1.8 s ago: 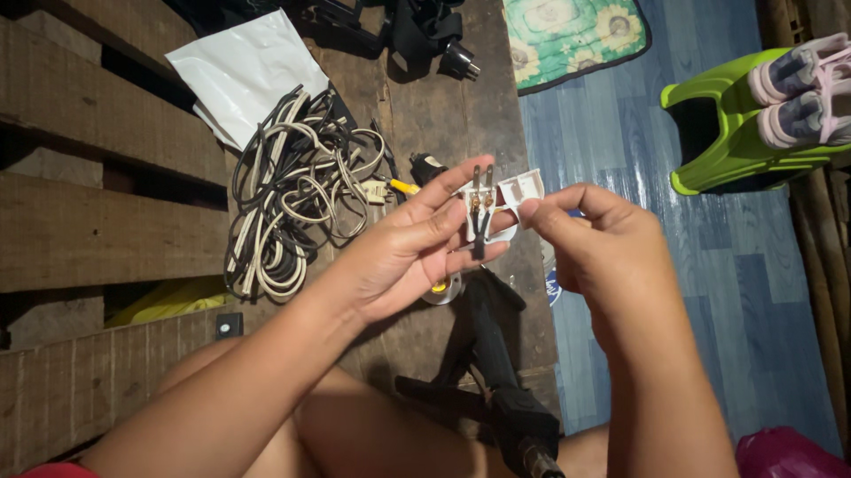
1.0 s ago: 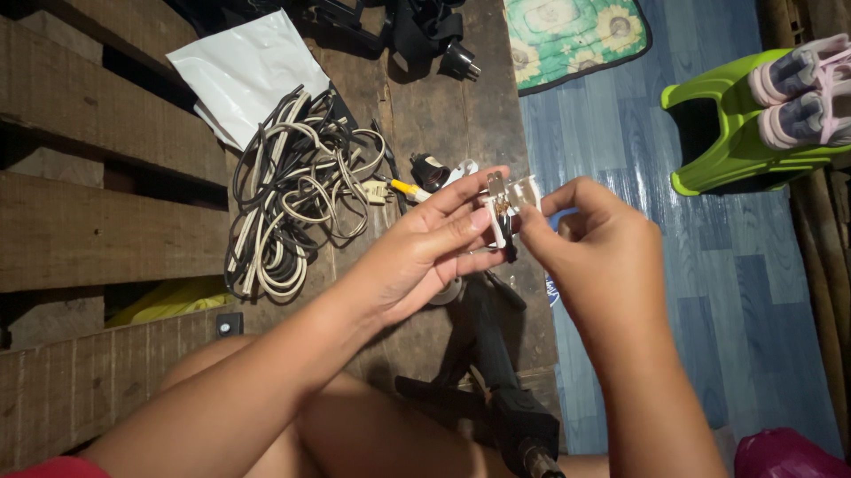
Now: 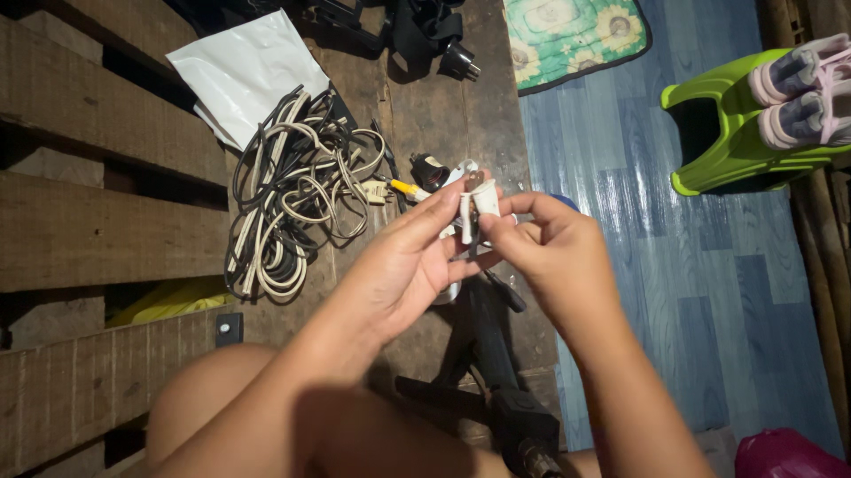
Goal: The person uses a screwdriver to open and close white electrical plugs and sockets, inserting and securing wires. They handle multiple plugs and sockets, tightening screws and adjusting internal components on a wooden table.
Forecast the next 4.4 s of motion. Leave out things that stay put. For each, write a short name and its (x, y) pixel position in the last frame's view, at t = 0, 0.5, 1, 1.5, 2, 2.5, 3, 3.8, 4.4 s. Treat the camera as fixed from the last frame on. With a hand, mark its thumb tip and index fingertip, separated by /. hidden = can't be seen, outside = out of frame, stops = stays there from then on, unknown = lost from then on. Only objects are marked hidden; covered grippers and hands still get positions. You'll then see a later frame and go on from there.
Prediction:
white plug body with black wire stub: (469, 212) (441, 189) (442, 190) (454, 206) (453, 197) (455, 180) (439, 191) (435, 194) (458, 204)
white plug cover: (485, 202) (510, 248) (497, 266) (497, 266) (497, 266) (497, 266) (497, 266) (497, 260) (495, 221)
left hand: (445, 202)/(479, 183) (417, 177)/(448, 157) (422, 178)/(452, 160) (436, 188)/(467, 191) (433, 184)/(462, 171) (432, 184)/(449, 168) (444, 195)/(454, 162) (455, 207)/(448, 166) (466, 225)/(472, 187)
right hand: (488, 221)/(489, 218) (513, 262)/(527, 256) (515, 228)/(511, 234) (478, 187)/(475, 181) (452, 248)/(467, 217) (478, 198)/(477, 186) (468, 225)/(480, 217) (493, 271)/(515, 256) (507, 230)/(510, 230)

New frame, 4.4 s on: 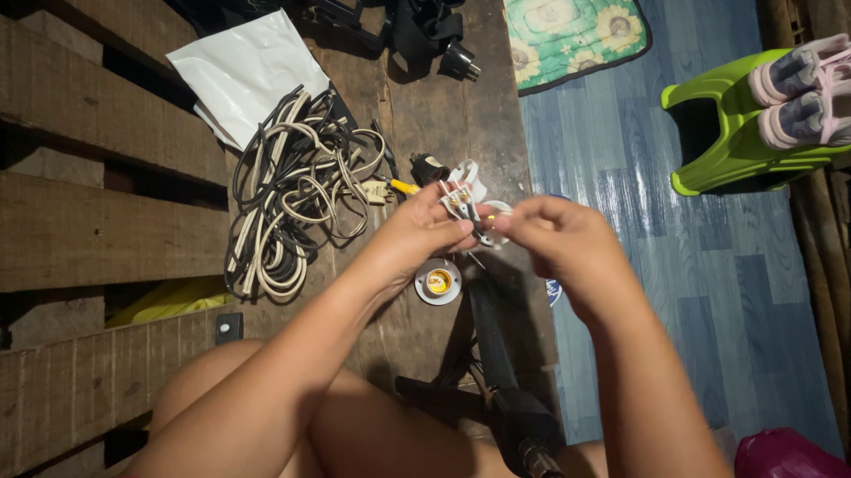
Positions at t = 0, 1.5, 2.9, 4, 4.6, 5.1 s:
white plug body with black wire stub: (459, 203) (468, 209) (407, 159) (465, 196) stops
white plug cover: (496, 220) (467, 203) (404, 155) (465, 194) stops
left hand: (467, 224)/(472, 187) (462, 207)/(473, 198) (388, 157)/(395, 160) (451, 196)/(459, 191) (461, 205)/(464, 195) (458, 203)/(463, 195)
right hand: (508, 229)/(511, 230) (495, 198)/(482, 208) (501, 204)/(505, 191) (477, 215)/(492, 196) (475, 215)/(488, 196) (488, 212)/(499, 212)

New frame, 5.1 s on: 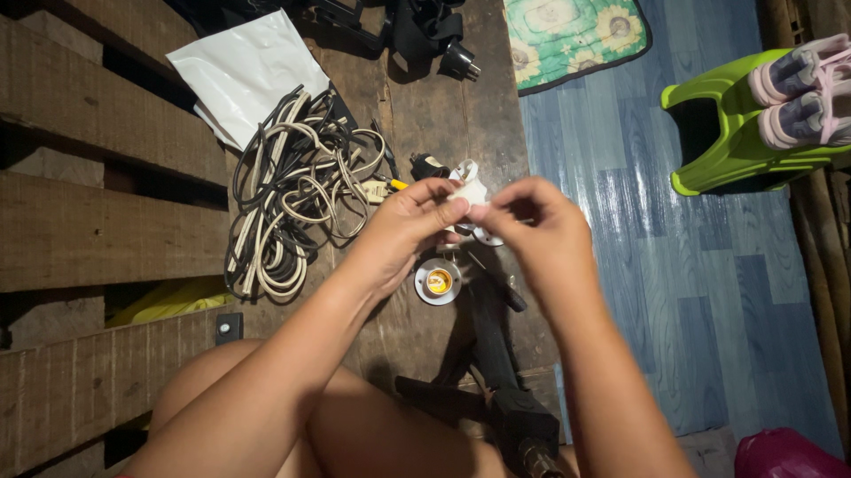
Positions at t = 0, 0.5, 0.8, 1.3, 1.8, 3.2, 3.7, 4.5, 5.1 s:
black-handled screwdriver: (504, 288) (508, 278) (539, 230) (519, 237) (516, 236) (500, 223) (506, 233) (503, 225) (507, 221)
left hand: (457, 202)/(462, 194) (446, 193)/(457, 195) (455, 196)/(460, 195) (456, 200)/(459, 198) (456, 199)/(459, 196) (464, 210)/(463, 194) (467, 210)/(465, 189) stops
right hand: (488, 212)/(499, 211) (515, 291)/(528, 270) (556, 259)/(567, 231) (520, 255)/(532, 227) (519, 254)/(526, 229) (500, 230)/(530, 233) (493, 233)/(520, 222) (499, 229)/(522, 226) (502, 232)/(527, 229)

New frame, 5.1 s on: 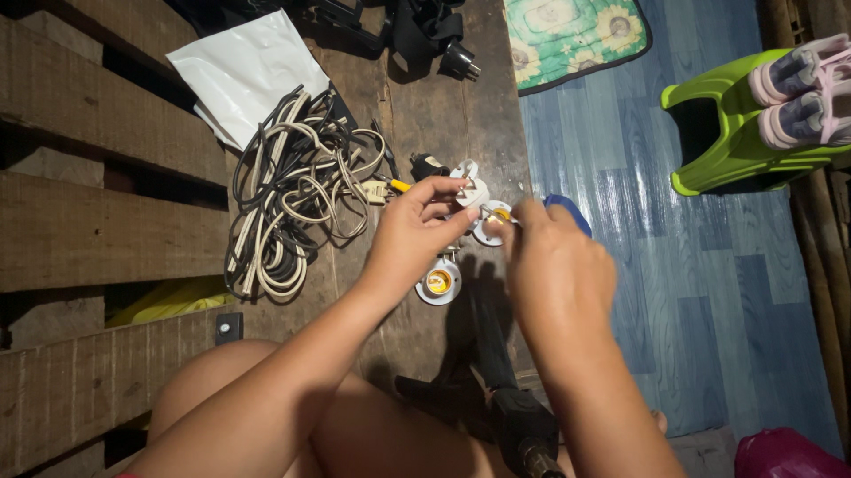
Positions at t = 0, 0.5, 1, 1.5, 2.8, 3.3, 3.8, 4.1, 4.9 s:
white plug body with black wire stub: (473, 195) (467, 192) (474, 197) (468, 194) (470, 197) (471, 197) (466, 197) (465, 195) (459, 206)
white plug cover: (473, 195) (467, 192) (474, 197) (468, 194) (470, 197) (471, 197) (466, 197) (465, 195) (459, 206)
black-handled screwdriver: (507, 220) (507, 225) (500, 224) (496, 221) (504, 233) (501, 223) (520, 229) (530, 229) (485, 210)
left hand: (472, 214)/(469, 189) (466, 211)/(460, 184) (474, 218)/(468, 191) (468, 212)/(463, 189) (472, 215)/(460, 197) (474, 217)/(461, 195) (456, 204)/(458, 189) (452, 196)/(461, 179) (455, 208)/(473, 189)
right hand: (502, 232)/(527, 228) (502, 235)/(525, 225) (508, 216)/(524, 238) (495, 224)/(506, 234) (485, 227)/(511, 223) (500, 212)/(511, 226) (515, 241)/(523, 227) (522, 238)/(522, 214) (529, 245)/(497, 221)

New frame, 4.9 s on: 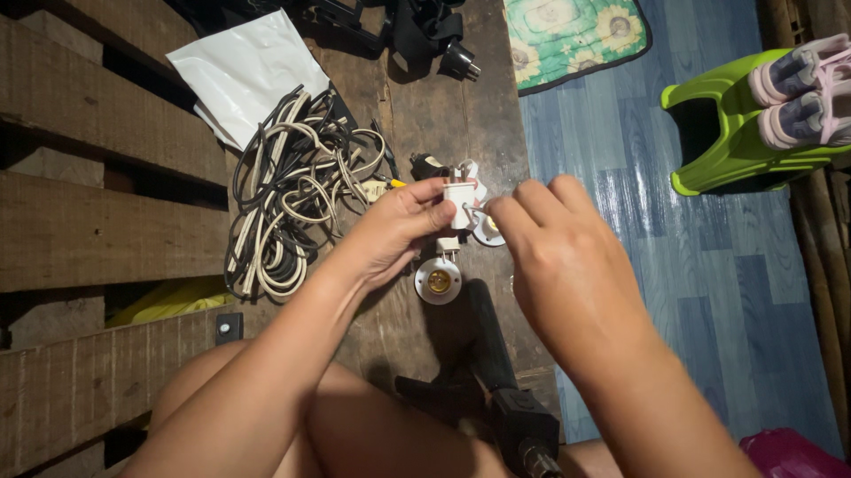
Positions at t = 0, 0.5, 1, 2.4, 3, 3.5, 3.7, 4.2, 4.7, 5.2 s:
white plug body with black wire stub: (459, 204) (467, 217) (459, 215) (450, 211) (455, 216) (450, 201) (452, 200) (433, 176) (446, 188) (495, 132)
white plug cover: (459, 204) (467, 217) (459, 215) (450, 211) (455, 216) (450, 201) (452, 200) (433, 176) (446, 188) (495, 132)
black-handled screwdriver: (484, 208) (499, 233) (479, 221) (470, 220) (478, 232) (491, 211) (483, 206) (531, 184) (518, 187) (536, 118)
left hand: (454, 206)/(472, 187) (468, 230)/(476, 197) (457, 220)/(469, 198) (450, 214)/(461, 196) (458, 231)/(460, 201) (445, 206)/(449, 178) (449, 207)/(456, 177) (449, 202)/(450, 162) (460, 214)/(465, 166) (397, 147)/(404, 154)
right hand: (528, 243)/(497, 220) (508, 238)/(516, 234) (520, 245)/(511, 236) (510, 243)/(499, 228) (486, 236)/(498, 238) (500, 221)/(505, 208) (521, 222)/(508, 209) (536, 187)/(529, 220) (494, 190)/(495, 205) (510, 133)/(514, 155)

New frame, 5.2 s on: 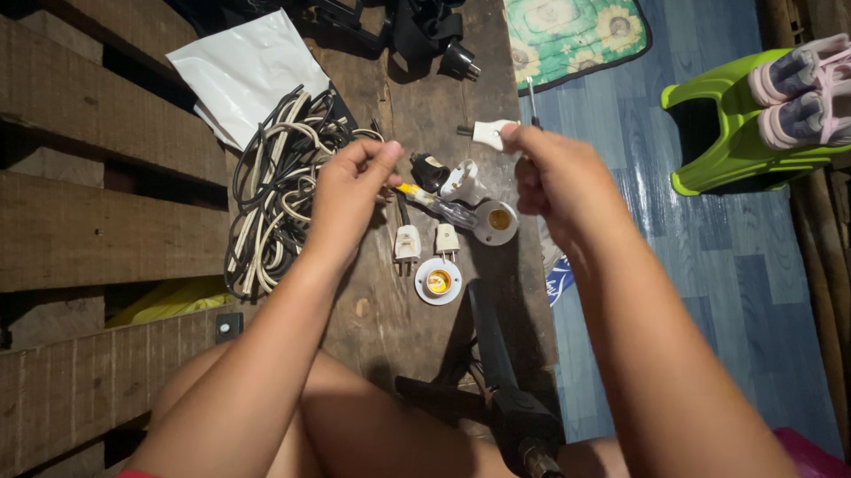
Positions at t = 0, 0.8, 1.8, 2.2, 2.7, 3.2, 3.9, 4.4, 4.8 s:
white plug body with black wire stub: (493, 133) (476, 256) (488, 261) stops
white plug cover: (493, 133) (476, 256) (488, 261) stops
black-handled screwdriver: (535, 119) (504, 250) (507, 204) (552, 179) (483, 180) (480, 190) (511, 239) (493, 211) (509, 209)
beige plug with black cord stub: (447, 239) (446, 234) (421, 185) (416, 185) (406, 174) (426, 163) (453, 210) (456, 187) (468, 188)
white bulb socket: (463, 183) (463, 183) (463, 183) (551, 175) (462, 174) (448, 168) stops
left hand: (396, 148)/(403, 155) (457, 247)/(434, 222) (414, 180)/(436, 163) (408, 171)/(427, 164) (396, 166)/(411, 154) (425, 189)/(418, 135) (430, 183)/(490, 197) (444, 173)/(486, 161) (460, 179)/(496, 164)
right hand: (508, 134)/(513, 156) (482, 260)/(493, 252) (513, 225)/(503, 204) (545, 176)/(559, 173) (456, 182)/(480, 174) (481, 207)/(477, 185) (497, 248)/(499, 220) (499, 221)/(490, 214) (518, 220)/(518, 211)

